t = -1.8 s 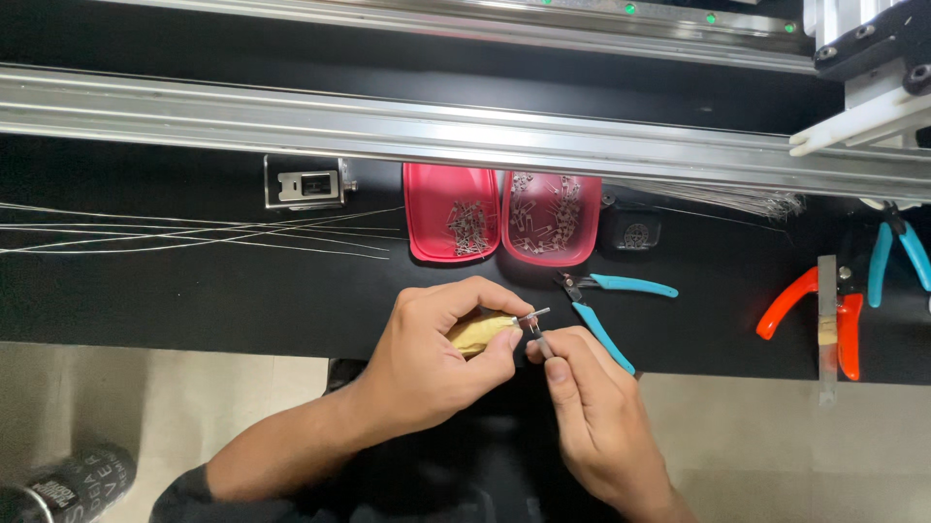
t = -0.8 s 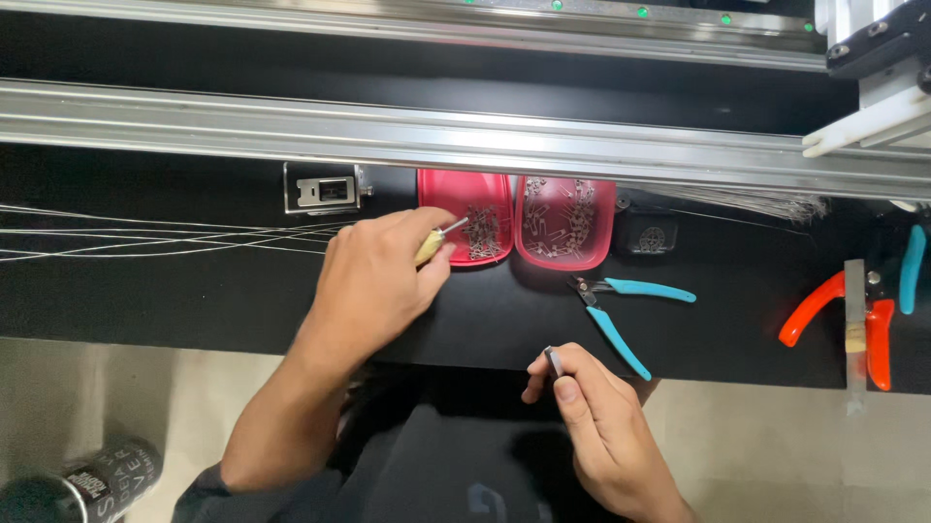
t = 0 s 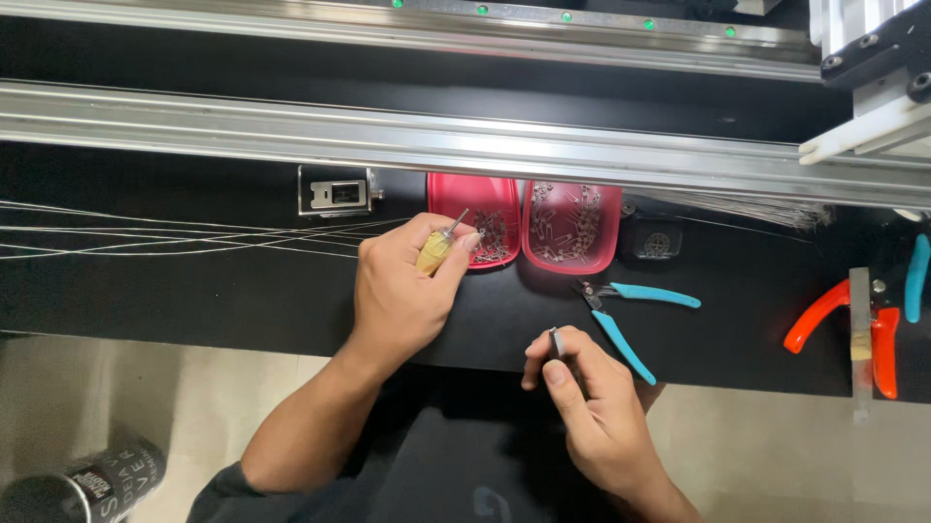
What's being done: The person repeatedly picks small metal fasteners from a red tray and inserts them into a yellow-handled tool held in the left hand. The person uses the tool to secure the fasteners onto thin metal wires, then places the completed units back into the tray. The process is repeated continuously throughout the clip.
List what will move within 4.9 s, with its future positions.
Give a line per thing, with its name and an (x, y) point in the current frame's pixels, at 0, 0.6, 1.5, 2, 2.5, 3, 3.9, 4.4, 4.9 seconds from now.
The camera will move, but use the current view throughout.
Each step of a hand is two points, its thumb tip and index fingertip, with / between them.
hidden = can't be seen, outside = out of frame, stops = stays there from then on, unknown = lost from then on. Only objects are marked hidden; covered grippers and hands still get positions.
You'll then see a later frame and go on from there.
yellow-handled tool: (433, 253) (458, 265) (487, 335) (502, 357) (506, 350) (496, 321) (501, 326) (499, 329) (503, 334)
black-handled flat-nose pliers: (557, 346) (562, 337) (588, 321) (635, 335) (621, 327) (591, 343) (559, 323) (563, 334) (550, 334)
small metal wire fastener: hidden hidden (546, 332) (577, 330) (563, 332) (543, 302) (548, 306) (544, 311) (542, 319)
left hand: (472, 238)/(469, 240) (466, 269)/(465, 254) (534, 328)/(532, 327) (535, 350)/(560, 320) (540, 350)/(562, 332) (528, 320)/(543, 303) (529, 319)/(543, 302) (528, 324)/(542, 310) (528, 329)/(540, 316)
right hand: (546, 364)/(527, 362) (551, 351)/(533, 349) (554, 339)/(546, 328) (588, 333)/(590, 335) (560, 335)/(579, 319) (550, 376)/(570, 299) (562, 339)/(546, 318) (566, 349)/(548, 326) (557, 350)/(539, 333)

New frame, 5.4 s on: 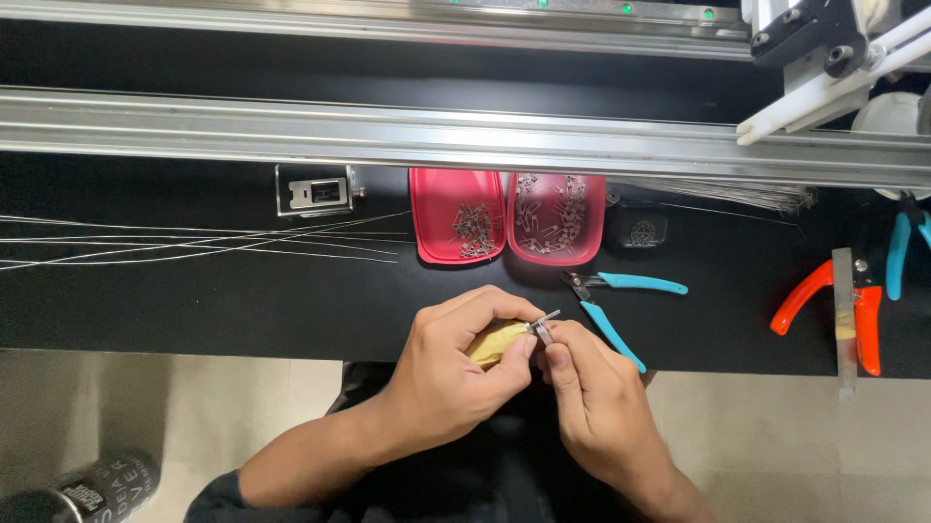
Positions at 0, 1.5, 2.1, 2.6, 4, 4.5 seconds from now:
yellow-handled tool: (498, 343) (490, 296) (425, 251) (424, 249) (600, 471) (500, 370)
black-handled flat-nose pliers: (545, 336) (586, 344) (474, 490) (491, 465) (703, 335) (615, 351)
small metal wire fastener: (537, 325) (534, 289) hidden hidden hidden hidden
left hand: (527, 337)/(541, 323) (519, 299)/(531, 287) (441, 254)/(446, 229) (435, 257)/(438, 248) (636, 512)/(669, 491) (540, 370)/(562, 360)
right hand: (557, 346)/(542, 364) (597, 354)/(562, 364) (478, 481)/(475, 467) (482, 472)/(470, 466) (658, 327)/(654, 326) (573, 351)/(570, 352)

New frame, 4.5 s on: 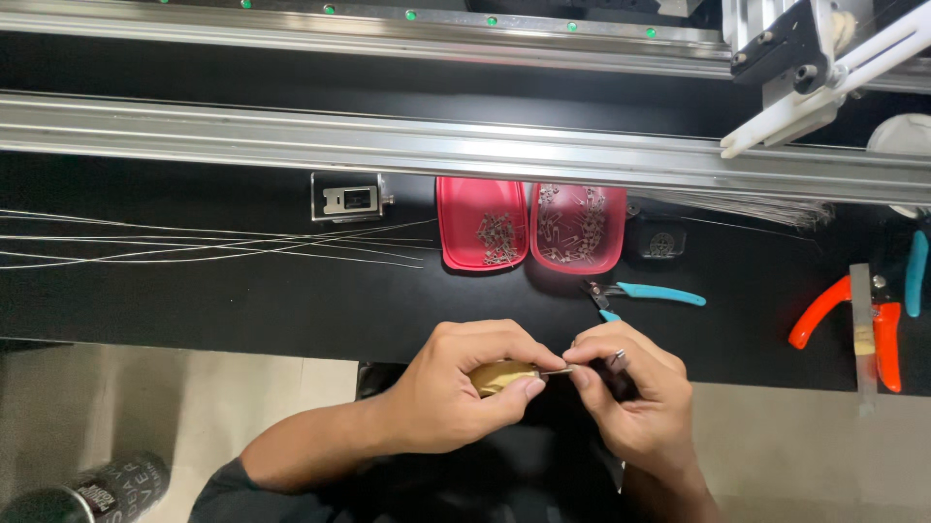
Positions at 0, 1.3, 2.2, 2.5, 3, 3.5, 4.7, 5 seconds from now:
yellow-handled tool: (502, 378) hidden (498, 363) (500, 363) (496, 357) (507, 280) (477, 326) (501, 362)
black-handled flat-nose pliers: (617, 363) (556, 352) (547, 353) (546, 354) (550, 352) (562, 379) (608, 327) (618, 341)
small metal wire fastener: (572, 368) hidden (538, 346) (539, 346) (538, 343) hidden hidden hidden
small metal wire fastener: hidden hidden hidden hidden hidden hidden (542, 320) (566, 360)
left hand: (542, 379)/(564, 369) (522, 343)/(545, 330) (525, 357)/(537, 339) (525, 359)/(533, 340) (526, 357)/(536, 339) (526, 283)/(558, 232) (521, 313)/(520, 316) (546, 364)/(548, 362)
right hand: (575, 362)/(572, 363) (566, 368)/(546, 350) (556, 367)/(539, 358) (554, 367)/(539, 376) (562, 363)/(541, 377) (578, 383)/(550, 397) (564, 336)/(559, 316) (580, 359)/(568, 355)

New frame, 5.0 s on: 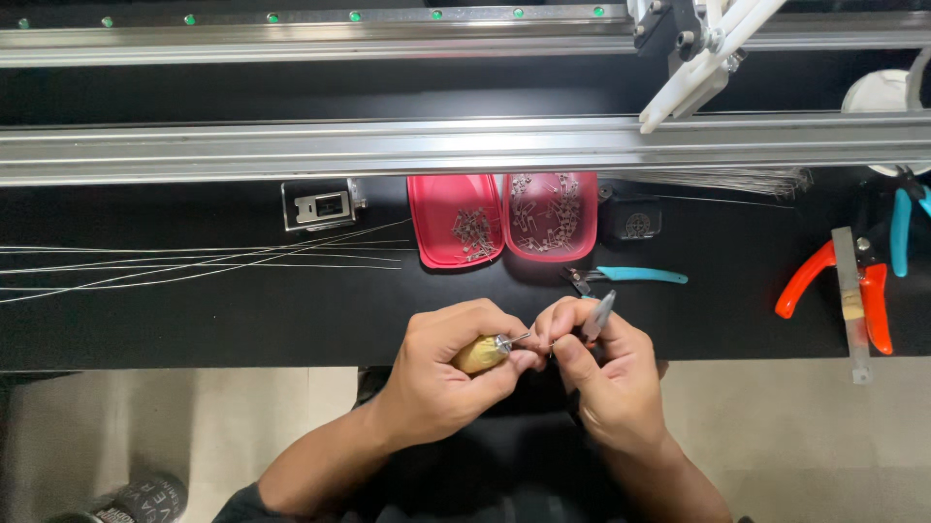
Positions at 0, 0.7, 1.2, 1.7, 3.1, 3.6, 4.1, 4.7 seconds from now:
yellow-handled tool: (482, 353) (484, 361) (476, 352) (477, 348) (481, 349) (452, 241) (456, 238) (458, 309)
black-handled flat-nose pliers: (595, 323) (591, 322) (535, 338) (543, 345) (535, 338) (561, 344) (548, 346) (596, 309)
small metal wire fastener: (545, 346) (541, 334) (520, 327) (520, 327) (526, 330) hidden hidden hidden
left hand: (525, 351)/(527, 350) (518, 357)/(532, 328) (506, 343)/(512, 325) (497, 340)/(510, 325) (507, 346)/(519, 329) (464, 262)/(483, 208) (456, 250)/(441, 246) (505, 308)/(500, 321)
right hand: (559, 344)/(549, 340) (546, 335)/(547, 330) (541, 355)/(526, 333) (540, 360)/(517, 347) (547, 350)/(525, 352) (571, 354)/(540, 363) (556, 357)/(530, 362) (546, 319)/(545, 304)

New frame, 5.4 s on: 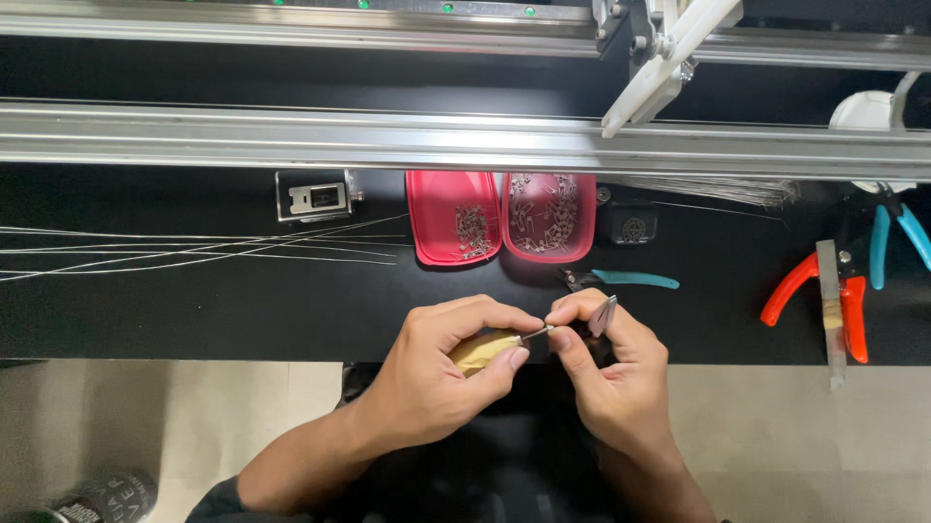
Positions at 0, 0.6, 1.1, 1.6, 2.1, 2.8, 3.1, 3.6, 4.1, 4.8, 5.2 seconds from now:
yellow-handled tool: (484, 352) (488, 350) (478, 339) (486, 340) (490, 340) (488, 345) (481, 336) (515, 266) (447, 257) (452, 246) (472, 241)
black-handled flat-nose pliers: (599, 320) (599, 318) (565, 332) (528, 335) (531, 334) (539, 331) (552, 330) (565, 343) (557, 360) (551, 360) (548, 359)
small metal wire fastener: (548, 328) (542, 329) (523, 320) (519, 322) (524, 327) (530, 323) (523, 322) hidden hidden hidden hidden
left hand: (525, 353)/(542, 329) (517, 350)/(538, 331) (509, 331)/(518, 315) (506, 333)/(514, 316) (511, 336)/(520, 321) (513, 342)/(520, 319) (509, 332)/(515, 308) (528, 267)/(559, 220) (455, 261)/(455, 248) (457, 250)/(443, 252) (478, 248)/(468, 246)
right hand: (556, 329)/(551, 327) (545, 330)/(552, 297) (561, 350)/(544, 314) (537, 351)/(521, 331) (539, 347)/(526, 357) (547, 345)/(527, 350) (556, 344)/(531, 349) (577, 353)/(549, 357) (565, 369)/(535, 377) (557, 371)/(531, 376) (553, 373)/(528, 376)

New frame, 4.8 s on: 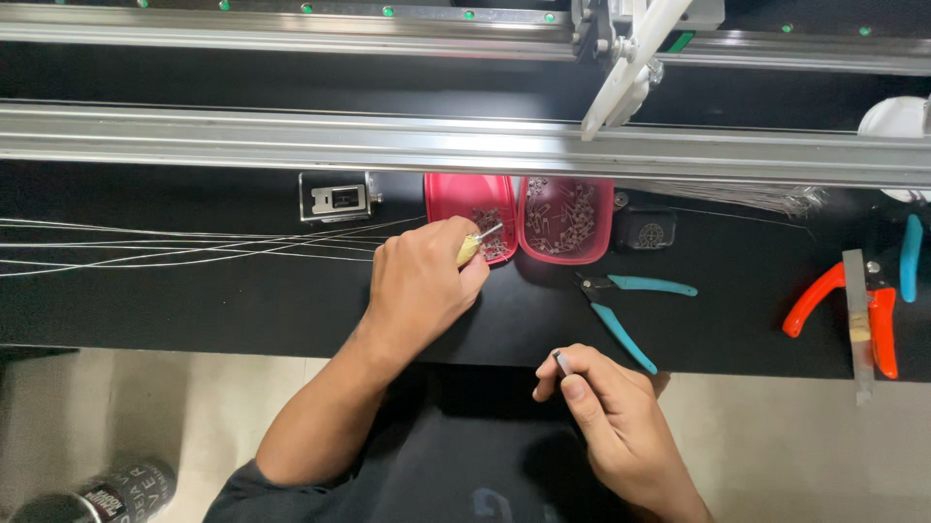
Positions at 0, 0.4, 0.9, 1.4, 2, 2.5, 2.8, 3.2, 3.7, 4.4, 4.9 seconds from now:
yellow-handled tool: (467, 250) (487, 245) (449, 277) (489, 340) (495, 364) (500, 369) (500, 353) (491, 343) (500, 367) (496, 349) (494, 348)
black-handled flat-nose pliers: (563, 366) (560, 365) (593, 324) (603, 310) (625, 348) (609, 355) (613, 323) (560, 337) (558, 337) (544, 342) (546, 346)
small metal wire fastener: hidden hidden (514, 277) (554, 333) (563, 345) (560, 357) (554, 336) (543, 322) (547, 323) (534, 332) (536, 334)
left hand: (472, 253)/(458, 255) (493, 252)/(483, 250) (497, 268)/(498, 277) (537, 328)/(539, 325) (524, 364)/(553, 340) (530, 372)/(552, 351) (530, 355)/(547, 338) (523, 337)/(534, 319) (522, 332)/(544, 313) (524, 343)/(536, 331) (523, 347)/(536, 328)
right hand: (569, 377)/(543, 382) (566, 379)/(540, 381) (548, 333)/(552, 336) (563, 329)/(559, 317) (569, 344)/(577, 348) (571, 352)/(576, 355) (560, 351)/(584, 302) (566, 352)/(547, 329) (565, 352)/(543, 342) (553, 357)/(539, 351) (554, 355)/(535, 362)

